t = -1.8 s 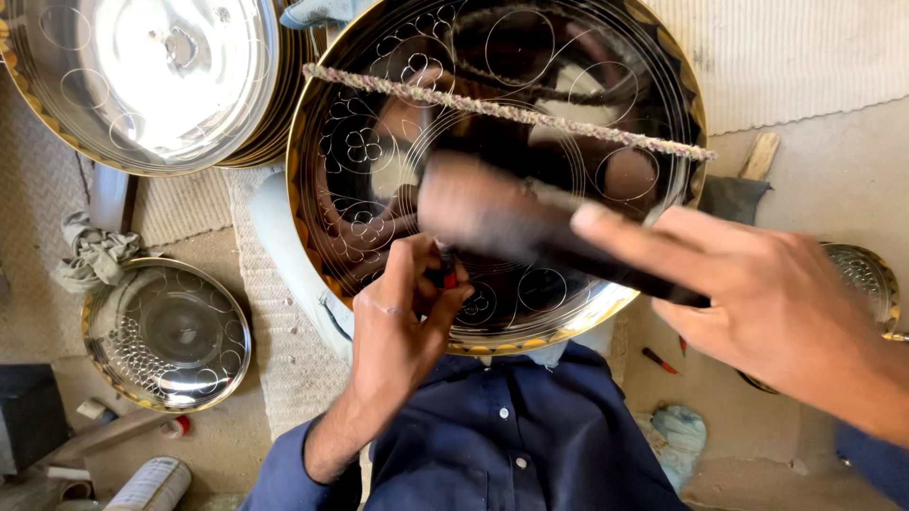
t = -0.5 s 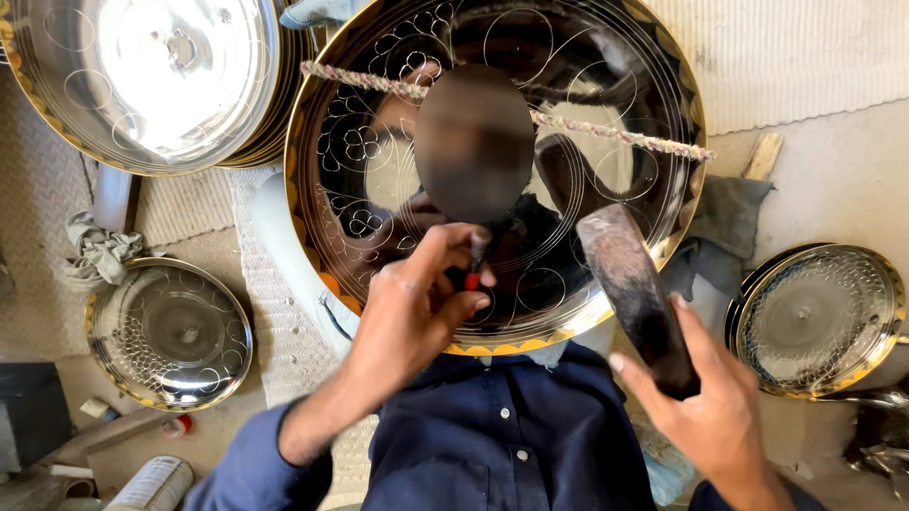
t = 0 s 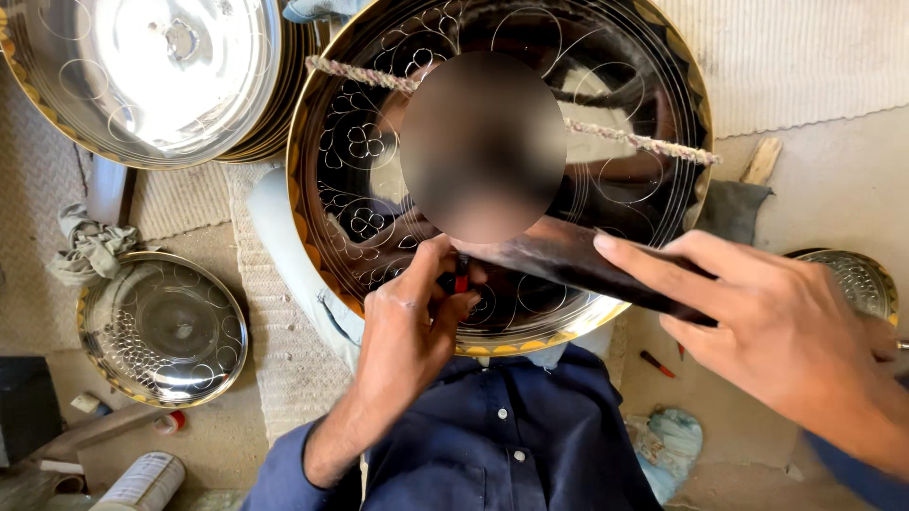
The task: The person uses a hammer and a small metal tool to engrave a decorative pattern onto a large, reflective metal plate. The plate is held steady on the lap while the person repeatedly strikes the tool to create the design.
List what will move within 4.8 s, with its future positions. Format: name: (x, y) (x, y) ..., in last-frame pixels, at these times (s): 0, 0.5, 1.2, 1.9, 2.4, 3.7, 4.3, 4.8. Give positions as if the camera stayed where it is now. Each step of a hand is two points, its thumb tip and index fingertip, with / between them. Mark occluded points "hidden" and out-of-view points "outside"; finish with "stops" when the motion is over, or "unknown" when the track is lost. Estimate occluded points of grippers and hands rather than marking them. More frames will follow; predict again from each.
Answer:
dark wooden mallet: (589, 264) (545, 241) (562, 242) (649, 302) (643, 237) (531, 242) (609, 173) (604, 236)
small metal punch with red band: (462, 275) (441, 284) (452, 285) (529, 294) (464, 272) (443, 295) (473, 270) (477, 273)
left hand: (469, 297)/(460, 236) (463, 291)/(420, 263) (469, 292)/(438, 261) (505, 320)/(552, 266) (475, 296)/(456, 238) (464, 294)/(416, 287) (489, 293)/(466, 245) (493, 291)/(469, 243)
right hand: (658, 318)/(615, 223) (653, 286)/(561, 196) (672, 299)/(583, 208) (662, 371)/(688, 286) (691, 303)/(704, 212) (642, 281)/(524, 196) (702, 266)/(646, 142) (699, 295)/(640, 186)

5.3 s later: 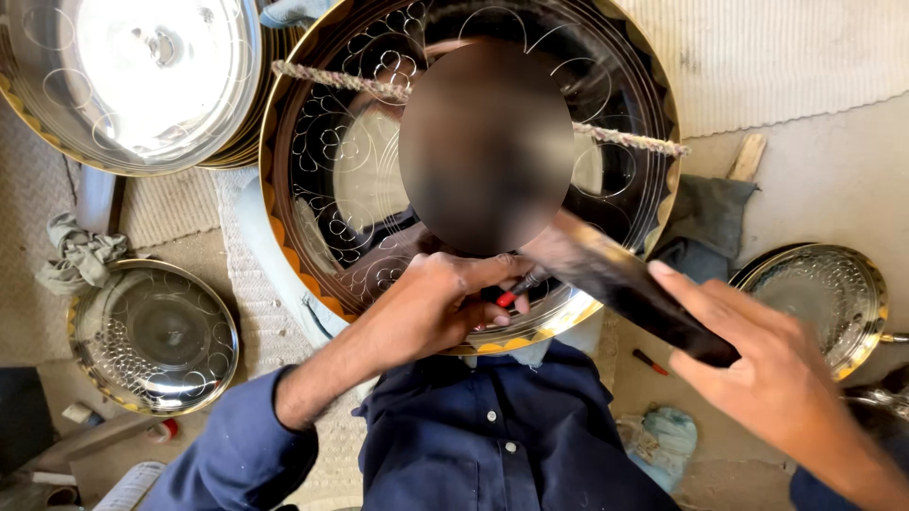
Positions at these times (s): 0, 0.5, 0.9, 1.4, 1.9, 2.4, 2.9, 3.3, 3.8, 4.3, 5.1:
dark wooden mallet: (632, 291) (643, 335) (715, 361) (691, 303) (804, 305) (643, 290) (677, 355) (715, 382) (783, 382) (690, 334) (683, 162)
small metal punch with red band: (516, 291) (523, 322) (512, 297) (500, 271) (515, 266) (527, 278) (544, 323) (541, 339) (546, 317) (541, 305) (467, 262)
left hand: (503, 316)/(535, 261) (511, 356)/(541, 338) outside (501, 301)/(518, 245) (505, 298)/(525, 231) (510, 306)/(551, 245) (495, 324)/(578, 309) (508, 345)/(580, 332) (513, 323)/(589, 304) (515, 317)/(577, 284) (484, 281)/(459, 228)
right hand: (675, 353)/(663, 264) (624, 375)/(682, 326) (607, 331)/(646, 306) (622, 368)/(648, 324) (687, 367)/(769, 307) (660, 355)/(687, 283) (641, 375)/(711, 345) (648, 380)/(741, 368) (658, 382)/(766, 371) (650, 373)/(688, 335) (674, 282)/(704, 180)

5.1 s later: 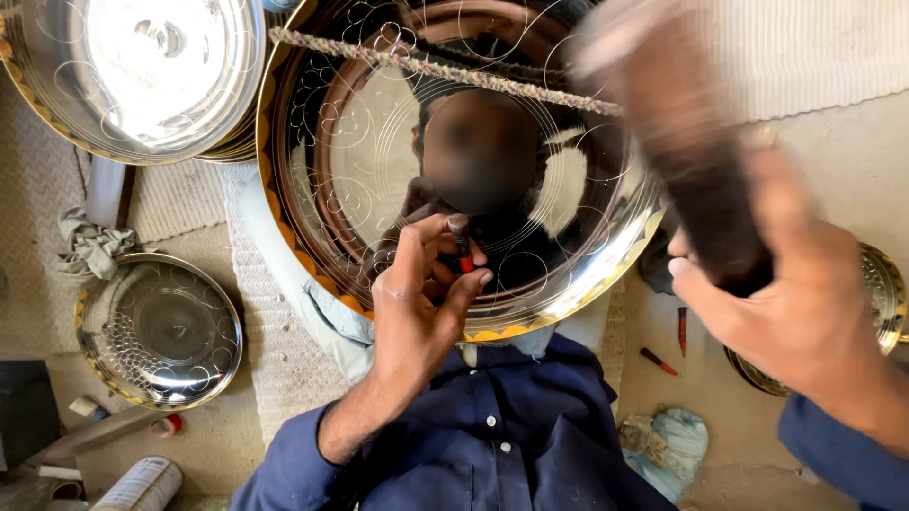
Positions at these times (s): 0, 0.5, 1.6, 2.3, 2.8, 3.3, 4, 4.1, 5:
dark wooden mallet: (679, 142) (610, 233) (713, 242) (809, 232) (817, 157) (635, 210) (643, 252) (719, 222) (749, 231)
small metal punch with red band: (463, 251) (500, 253) (400, 214) (455, 222) (457, 223) (503, 228) (517, 250) (521, 251) (510, 235)
left hand: (480, 271)/(454, 217) (500, 283)/(506, 218) (417, 231)/(393, 186) (471, 242)/(446, 195) (473, 244)/(449, 197) (489, 254)/(510, 204) (491, 264)/(542, 215) (489, 268)/(540, 225) (497, 261)/(532, 213)
right hand: (673, 267)/(700, 158) (680, 305)/(643, 216) (607, 287)/(676, 242) (671, 314)/(751, 262) (697, 274)/(778, 188) (676, 296)/(698, 202) (665, 311)/(699, 240) (664, 300)/(721, 238) (689, 290)/(762, 235)

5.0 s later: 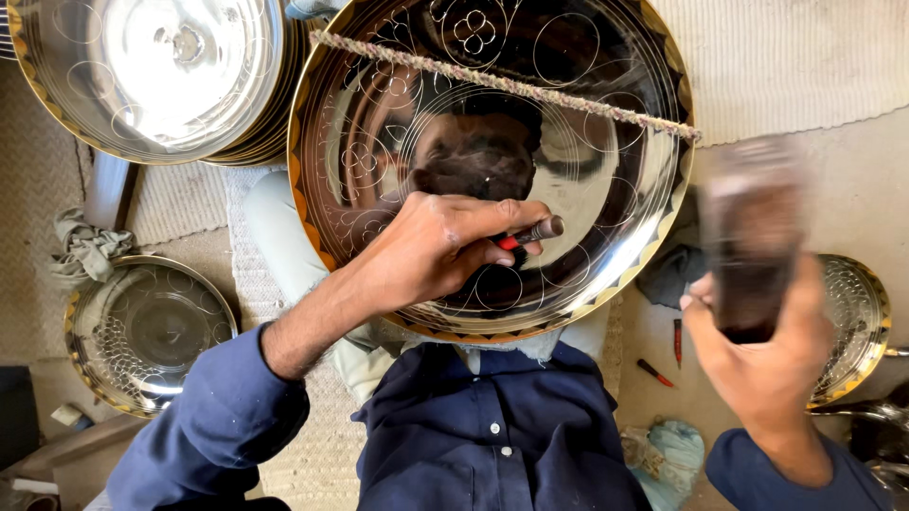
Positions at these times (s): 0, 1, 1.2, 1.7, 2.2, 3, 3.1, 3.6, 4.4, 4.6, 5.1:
dark wooden mallet: (753, 238) (591, 206) (582, 205) (585, 208) (744, 140) (693, 289) (721, 295) (802, 298) (704, 276) (703, 257) (595, 236)
small metal punch with red band: (524, 236) (462, 233) (460, 237) (441, 232) (425, 269) (497, 244) (510, 249) (528, 262) (538, 274) (533, 265) (476, 252)
left hand: (510, 261)/(547, 214) (470, 242)/(459, 193) (473, 244)/(456, 196) (466, 241)/(435, 211) (445, 249)/(428, 238) (497, 271)/(507, 211) (502, 274)/(524, 217) (506, 285)/(547, 233) (506, 290)/(565, 250) (498, 283)/(553, 236) (472, 265)/(477, 209)
right hand: (694, 295)/(766, 242) (698, 251)/(629, 175) (691, 252)/(615, 159) (695, 263)/(636, 178) (653, 226)/(750, 181) (618, 328)/(666, 296) (632, 334)/(683, 299) (683, 350)/(827, 305) (656, 328)/(715, 267) (660, 328)/(717, 246) (676, 291)/(640, 207)

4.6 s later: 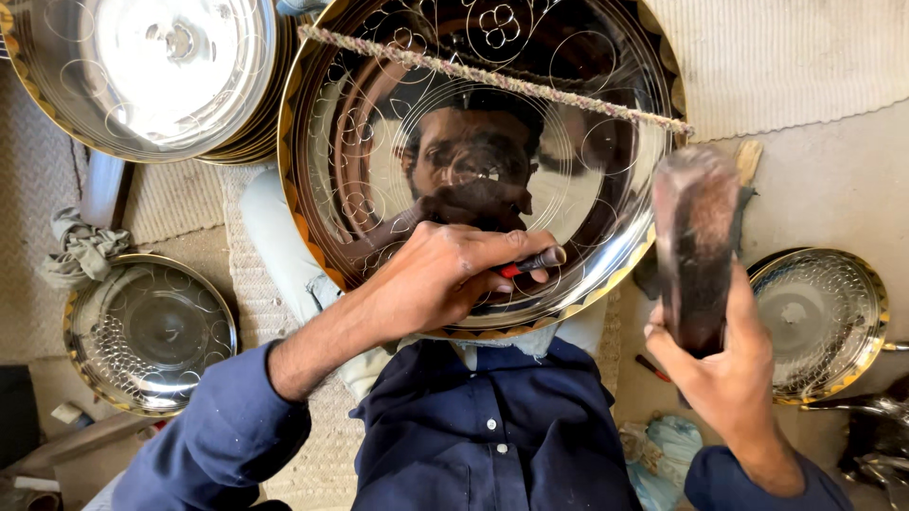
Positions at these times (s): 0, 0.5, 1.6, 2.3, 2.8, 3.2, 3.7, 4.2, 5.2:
dark wooden mallet: (696, 253) (588, 233) (575, 228) (605, 227) (672, 243) (685, 331) (643, 335) (626, 343) (559, 212)
small metal punch with red band: (525, 264) (468, 251) (453, 261) (468, 258) (523, 266) (545, 308) (547, 278) (545, 311) (449, 253)
left hand: (491, 282)/(545, 234) (465, 264)/(467, 209) (467, 264)/(432, 231) (478, 268)/(461, 217) (505, 286)/(546, 232) (494, 310)/(576, 294) (519, 295)/(584, 266) (517, 310)/(585, 311) (455, 257)/(439, 212)
right hand: (654, 325)/(710, 242) (669, 288)/(631, 205) (679, 262)/(589, 185) (679, 273)/(618, 174) (663, 322)/(710, 225) (621, 364)/(689, 319) (617, 366)/(678, 334) (628, 364)/(667, 347) (692, 259)/(603, 189)

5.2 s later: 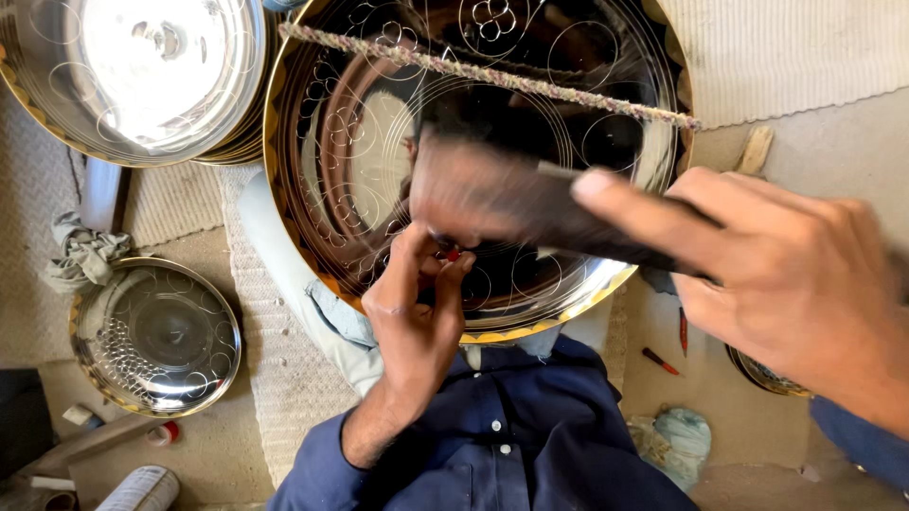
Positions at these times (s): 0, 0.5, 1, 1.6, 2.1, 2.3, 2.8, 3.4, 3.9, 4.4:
dark wooden mallet: (561, 207) (568, 223) (567, 134) (593, 214) (680, 266) (675, 283) (634, 246) (593, 191) (656, 272) (704, 297)
small metal punch with red band: (447, 251) (448, 259) (429, 247) (483, 247) (534, 262) (541, 273) (467, 240) (484, 243) (528, 263) (553, 287)
left hand: (455, 256)/(437, 210) (462, 258)/(431, 234) (461, 256)/(418, 233) (489, 257)/(486, 216) (495, 270)/(558, 236) (500, 284)/(561, 250) (483, 262)/(457, 209) (492, 261)/(480, 213) (511, 275)/(547, 229) (521, 297)/(585, 272)
right hand: (701, 254)/(606, 184) (709, 256)/(587, 189) (699, 236)/(675, 126) (715, 273)/(640, 179) (657, 318)/(715, 240) (652, 329)/(711, 259) (680, 293)/(685, 231) (701, 266)/(652, 169) (699, 317)/(730, 233) (653, 347)/(704, 292)

